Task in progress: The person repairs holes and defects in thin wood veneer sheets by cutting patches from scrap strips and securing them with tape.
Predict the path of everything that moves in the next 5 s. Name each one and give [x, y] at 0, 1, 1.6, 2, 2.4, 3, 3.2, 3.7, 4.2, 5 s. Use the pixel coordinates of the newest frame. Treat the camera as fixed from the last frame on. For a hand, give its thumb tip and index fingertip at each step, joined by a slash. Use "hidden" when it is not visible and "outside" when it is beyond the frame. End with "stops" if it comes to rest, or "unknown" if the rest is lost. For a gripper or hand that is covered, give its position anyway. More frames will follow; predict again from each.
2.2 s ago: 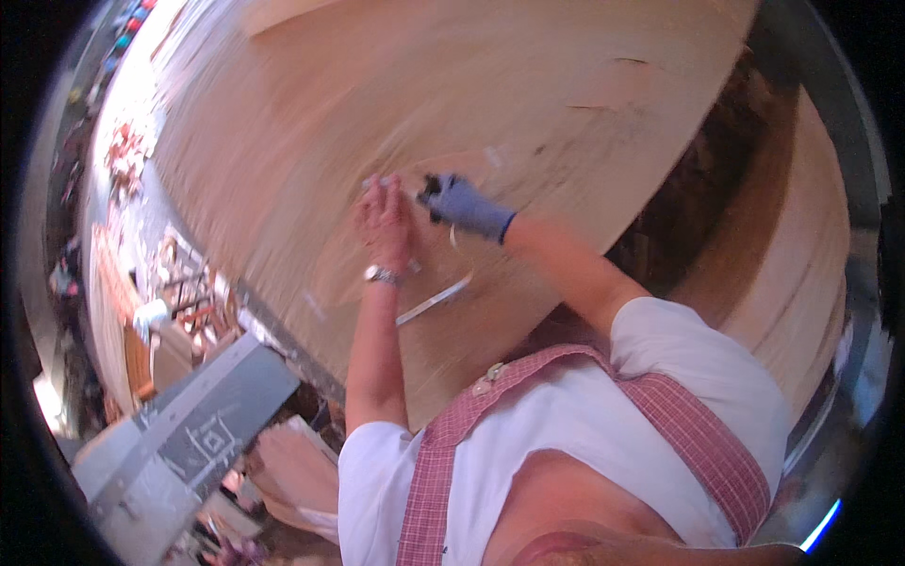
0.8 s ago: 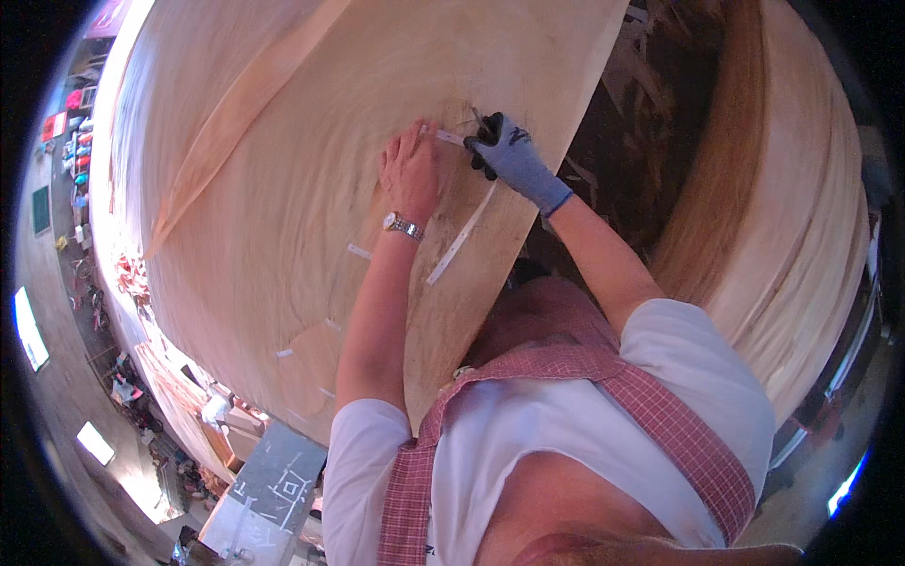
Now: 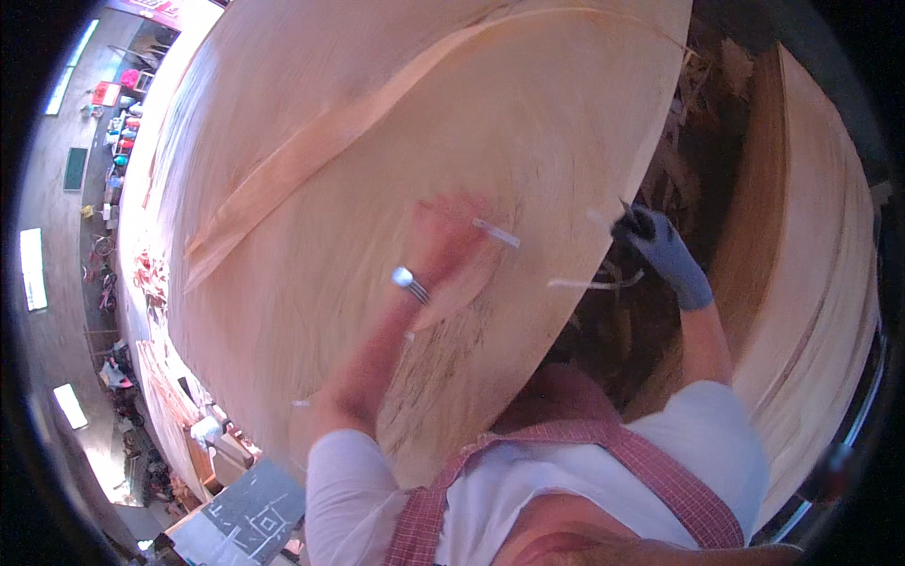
small utility knife: [631, 216] outside [426, 550] [602, 519] [589, 525] [358, 509] [356, 502] [339, 500] [351, 510] outside
long white tape strip: [594, 284] [624, 563] [424, 560] [340, 523] [345, 535] [249, 398] [244, 405] [280, 455] [347, 479] outside
short white tape piece: [496, 232] [354, 405] [354, 405] [354, 405] [354, 405] [354, 405] [354, 405] [354, 405] hidden hidden
long scrap veneer strip: [361, 113] [582, 407] [543, 434] [506, 446] [506, 446] [506, 446] [506, 446] [506, 446] [506, 446] hidden
large patched veneer sheet: [382, 177] [382, 177] [382, 177] [382, 177] [382, 177] [271, 340] [272, 329] [317, 448] [354, 481] outside
thin bamboo stick: hidden hidden hidden hidden hidden [342, 432] [337, 408] [335, 475] hidden hidden
left hand: [459, 225]/[457, 203] [616, 478]/[626, 463] [467, 462]/[464, 451] [380, 482]/[365, 471] [381, 498]/[364, 484] [205, 353]/[189, 346] [208, 354]/[192, 343] [326, 457]/[324, 442] [425, 510]/[429, 494] outside/[442, 565]
right hand: [618, 231]/[617, 220] outside [419, 556]/[435, 546] [595, 524]/[597, 521] [584, 523]/[593, 524] [359, 511]/[362, 508] [354, 505]/[360, 501] [339, 503]/[338, 496] [350, 509]/[363, 511] outside

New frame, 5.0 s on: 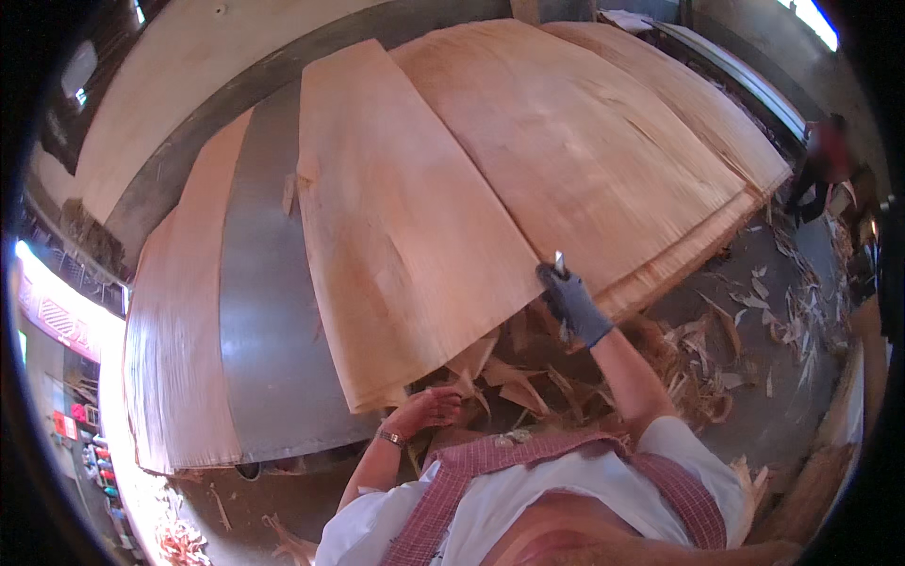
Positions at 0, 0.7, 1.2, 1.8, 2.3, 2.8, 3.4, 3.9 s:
small utility knife: [559, 265] [716, 155] [733, 155] [721, 167] [724, 202] [716, 206] [712, 194] [718, 203]
long white tape strip: [372, 490] [518, 369] [607, 350] [620, 331] [628, 345] [625, 349] [621, 347] [642, 344]
large patched veneer sheet: [403, 219] [563, 157] [606, 133] [617, 138] [613, 146] [604, 152] [603, 149] [624, 191]
left hand: [433, 386]/[455, 391] [490, 298]/[505, 301] [536, 266]/[535, 259] [553, 259]/[549, 257] [575, 276]/[571, 273] [563, 288]/[556, 285] [563, 279]/[547, 278] [567, 288]/[567, 295]
right hand: [541, 269]/[541, 274] [706, 152]/[703, 154] [728, 153]/[725, 153] [718, 166]/[715, 165] [721, 200]/[721, 196] [714, 203]/[714, 200] [711, 191]/[710, 187] [715, 198]/[714, 192]

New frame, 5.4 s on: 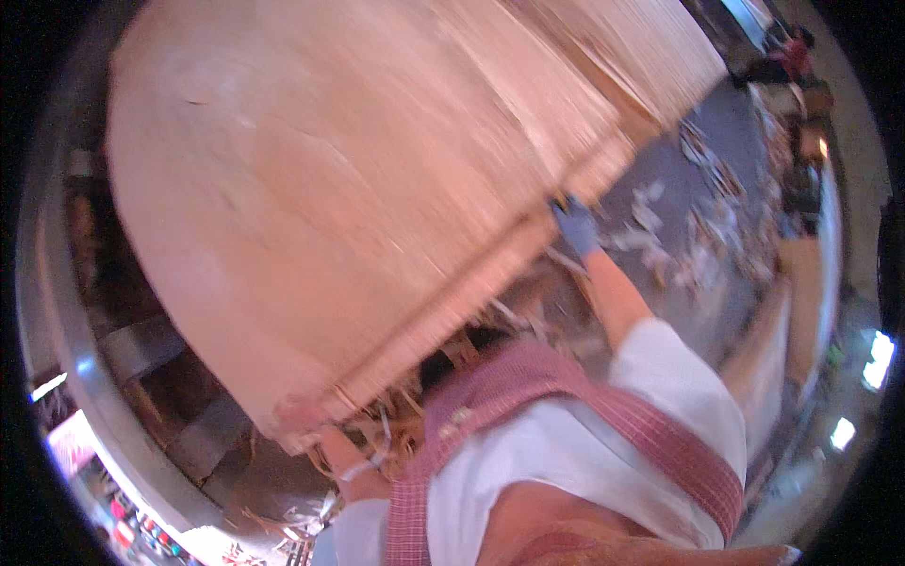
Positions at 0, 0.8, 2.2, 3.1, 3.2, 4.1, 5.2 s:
small utility knife: [560, 202] [533, 161] [434, 234] [431, 226] [481, 177] [337, 296] [180, 517]
long white tape strip: [362, 467] [333, 306] [327, 329] [421, 474] [422, 506] outside outside
large patched veneer sheet: [346, 184] [210, 232] stops
thin bamboo stick: hidden [461, 60] [477, 122] [477, 122] [477, 122] [214, 267] [163, 544]
small veneer scrap: [239, 284] [239, 284] [384, 230] [467, 338] [455, 372] hidden hidden
left hand: [300, 387]/[278, 388] [314, 169]/[273, 176] [361, 222]/[360, 233] [446, 320]/[442, 311] [429, 364]/[428, 352] outside [206, 548]/[212, 550]
right hand: [551, 204]/[559, 193] [526, 158]/[539, 159] [444, 237]/[443, 231] [433, 228]/[430, 210] [479, 182]/[492, 165] [333, 306]/[336, 287] [183, 522]/[174, 508]

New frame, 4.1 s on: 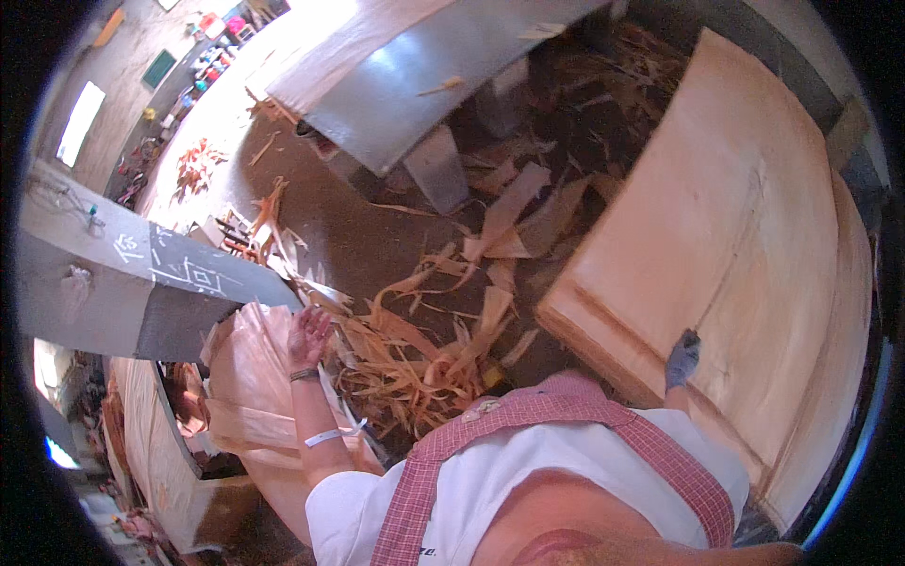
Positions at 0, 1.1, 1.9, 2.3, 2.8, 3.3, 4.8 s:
small utility knife: [690, 337] [312, 100] [320, 92] [326, 96] [284, 46] [278, 88] [404, 119]
long white tape strip: [335, 433] [223, 174] hidden hidden hidden hidden [271, 133]
thin bamboo stick: [731, 252] [284, 61] [284, 39] [290, 32] [256, 81] hidden hidden
large veneer sheet with a hole: [332, 57] [332, 57] [323, 59] [330, 57] [316, 42] [310, 49] [394, 46]
left hand: [296, 313]/[309, 310] [274, 125]/[270, 133] [267, 91]/[264, 96] [272, 88]/[269, 94] [266, 99]/[277, 96] [269, 90]/[267, 92] [306, 89]/[305, 92]
right hand: [686, 336]/[692, 335] [307, 103]/[326, 94] [318, 96]/[327, 89] [320, 102]/[328, 97] [278, 49]/[289, 42] [273, 87]/[281, 91] [397, 112]/[411, 123]

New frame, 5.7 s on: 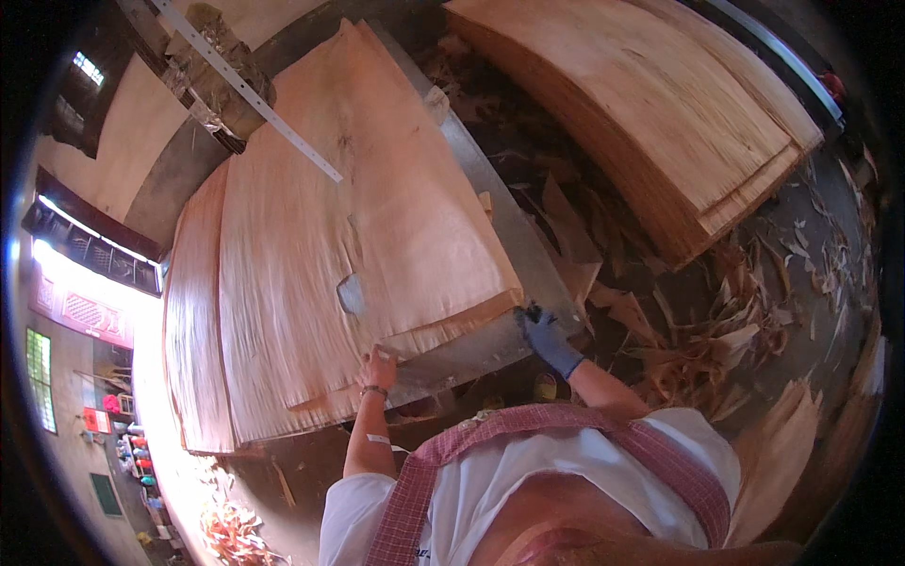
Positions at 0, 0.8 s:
small utility knife: [529, 313] [611, 315]
large veneer sheet with a hole: [368, 219] [404, 221]
right hand: [517, 318]/[526, 315] [604, 317]/[617, 312]

